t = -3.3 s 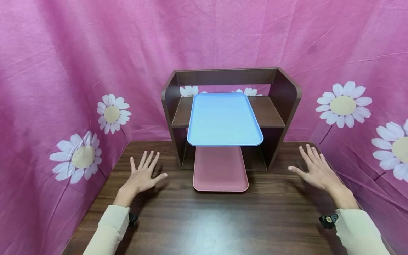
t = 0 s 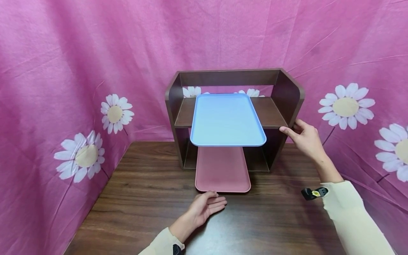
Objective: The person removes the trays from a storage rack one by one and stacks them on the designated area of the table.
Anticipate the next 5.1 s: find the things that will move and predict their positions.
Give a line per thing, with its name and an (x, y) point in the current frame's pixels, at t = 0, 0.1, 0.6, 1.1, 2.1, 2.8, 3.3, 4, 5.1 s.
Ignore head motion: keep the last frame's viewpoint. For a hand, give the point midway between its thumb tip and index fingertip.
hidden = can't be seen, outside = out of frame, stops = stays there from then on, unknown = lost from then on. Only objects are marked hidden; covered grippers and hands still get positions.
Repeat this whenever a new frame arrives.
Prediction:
pink plastic tray: (222, 164) (222, 164) (221, 164) (220, 164) (218, 161) (219, 162) (222, 162) (226, 165) (229, 175)
left hand: (222, 197) (222, 197) (222, 192) (220, 189) (214, 184) (210, 183) (207, 180) (200, 174) (189, 175)

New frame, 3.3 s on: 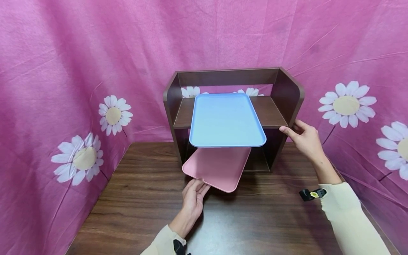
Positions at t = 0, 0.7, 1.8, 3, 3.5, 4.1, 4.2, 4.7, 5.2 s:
pink plastic tray: (221, 163) (226, 166) (229, 176) (226, 189) (227, 197) (227, 201) stops
left hand: (206, 181) (199, 175) (189, 176) (187, 187) (190, 192) (192, 196) stops

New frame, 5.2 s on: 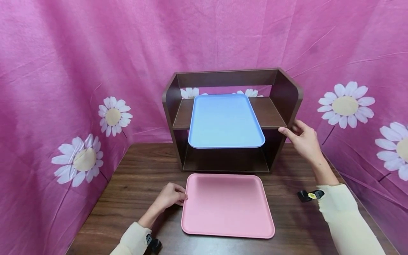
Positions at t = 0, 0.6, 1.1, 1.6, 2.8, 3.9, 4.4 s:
left hand: (190, 200) (190, 200) (187, 192) (197, 172) (221, 151) (221, 139) (212, 140)

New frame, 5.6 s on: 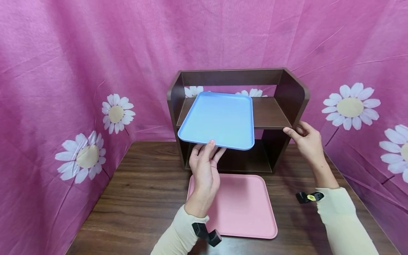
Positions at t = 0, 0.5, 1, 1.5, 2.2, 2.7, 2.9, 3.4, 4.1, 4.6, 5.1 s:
light blue plastic tray: (221, 118) (221, 120) (224, 121) (230, 122) (235, 123) (237, 124) (237, 125) (239, 130) (239, 134) (237, 142) (236, 150)
left hand: (214, 141) (211, 141) (210, 140) (208, 141) (201, 140) (197, 137) (195, 137) (191, 138) (188, 143) (185, 148) (184, 151)
right hand: (295, 125) (294, 125) (295, 125) (294, 125) (295, 126) (294, 126) (295, 127) (299, 129) (303, 128) (295, 126) (293, 128)

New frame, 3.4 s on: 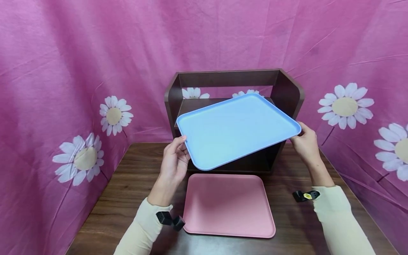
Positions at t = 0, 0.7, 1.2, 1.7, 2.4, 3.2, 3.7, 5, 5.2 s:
light blue plastic tray: (236, 130) (236, 134) (234, 142) (234, 150) (233, 162) (231, 173) (230, 178) (228, 197) (228, 199)
left hand: (189, 138) (186, 143) (183, 148) (182, 152) (182, 160) (184, 170) (186, 176) (188, 191) (189, 193)

